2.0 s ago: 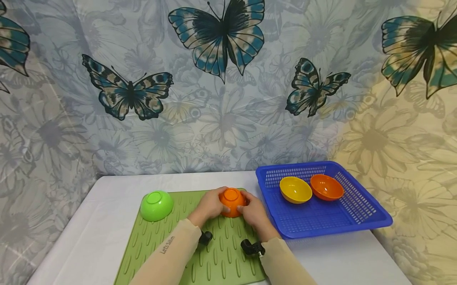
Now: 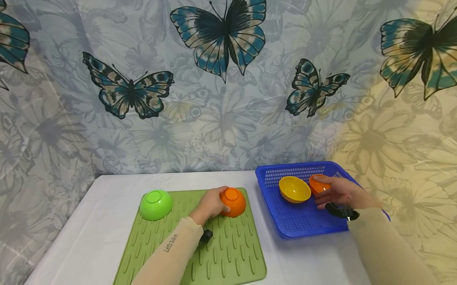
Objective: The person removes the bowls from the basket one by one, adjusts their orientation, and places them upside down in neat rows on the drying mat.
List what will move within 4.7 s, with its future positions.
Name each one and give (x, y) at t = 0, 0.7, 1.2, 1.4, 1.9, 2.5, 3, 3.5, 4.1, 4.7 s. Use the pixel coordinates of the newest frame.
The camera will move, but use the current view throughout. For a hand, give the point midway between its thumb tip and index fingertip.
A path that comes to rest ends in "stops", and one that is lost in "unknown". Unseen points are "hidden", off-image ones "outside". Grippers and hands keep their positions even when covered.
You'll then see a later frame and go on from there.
yellow plastic bowl: (294, 189) (287, 190) (284, 190) (283, 190) (290, 187) (294, 183) (288, 187) (286, 190) (260, 211) (246, 219)
left hand: (235, 199) (235, 199) (235, 200) (235, 199) (235, 200) (235, 199) (235, 200) (240, 187) (251, 210) (241, 212)
right hand: (324, 179) (303, 184) (296, 187) (298, 189) (306, 188) (309, 183) (304, 186) (302, 188) (275, 205) (262, 214)

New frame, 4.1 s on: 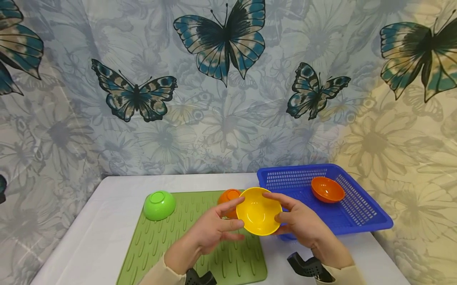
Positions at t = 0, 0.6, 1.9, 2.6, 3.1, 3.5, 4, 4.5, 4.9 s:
yellow plastic bowl: (259, 211) (245, 219) (240, 227) (240, 246) (240, 248) (237, 238) (226, 240) (185, 253) (161, 249)
left hand: (250, 211) (240, 212) (241, 249) (235, 272) (242, 276) (242, 238) (232, 238) (190, 251) (163, 248)
right hand: (275, 206) (261, 215) (270, 210) (257, 228) (255, 232) (251, 227) (239, 234) (201, 250) (177, 246)

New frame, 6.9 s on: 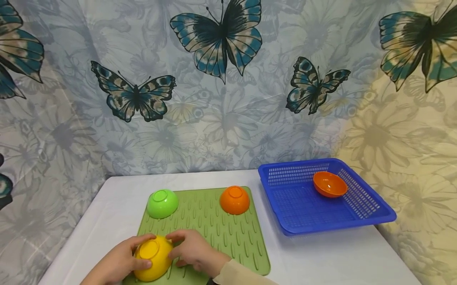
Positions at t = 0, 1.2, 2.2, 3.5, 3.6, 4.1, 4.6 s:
orange plastic bowl: (330, 184) (330, 184) (320, 185) (311, 183) (310, 183) (300, 187) (284, 195)
right hand: (171, 250) (342, 169) (338, 188) (327, 184) (324, 183) (316, 185) (301, 193)

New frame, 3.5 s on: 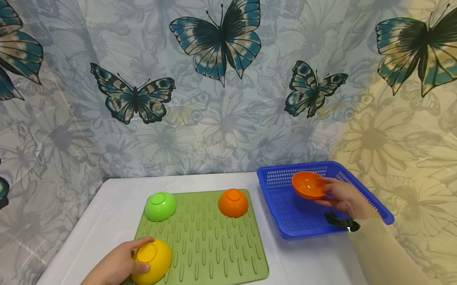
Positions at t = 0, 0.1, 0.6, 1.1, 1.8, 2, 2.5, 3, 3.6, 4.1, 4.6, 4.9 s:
orange plastic bowl: (310, 185) (308, 185) (299, 189) (284, 198) (248, 221) (242, 226) (234, 234) (225, 228) (230, 232) (236, 245) (239, 251) (242, 242)
left hand: (158, 256) (158, 255) (158, 257) (159, 253) (218, 225) (223, 226) (227, 228) (224, 227) (231, 248) (233, 270) (243, 283) (253, 263)
right hand: (326, 186) (323, 186) (314, 187) (300, 196) (264, 219) (258, 223) (252, 229) (263, 214) (266, 212) (256, 222) (255, 235) (253, 230)

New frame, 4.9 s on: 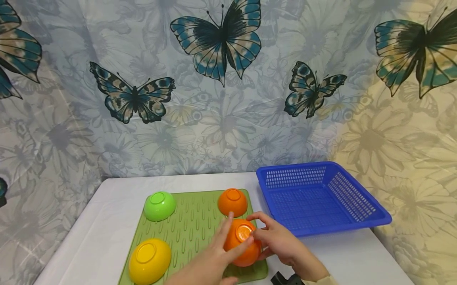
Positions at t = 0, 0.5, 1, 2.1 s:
left hand: (252, 262) (244, 245) (246, 250) unknown
right hand: (253, 230) (246, 231) (248, 244) unknown

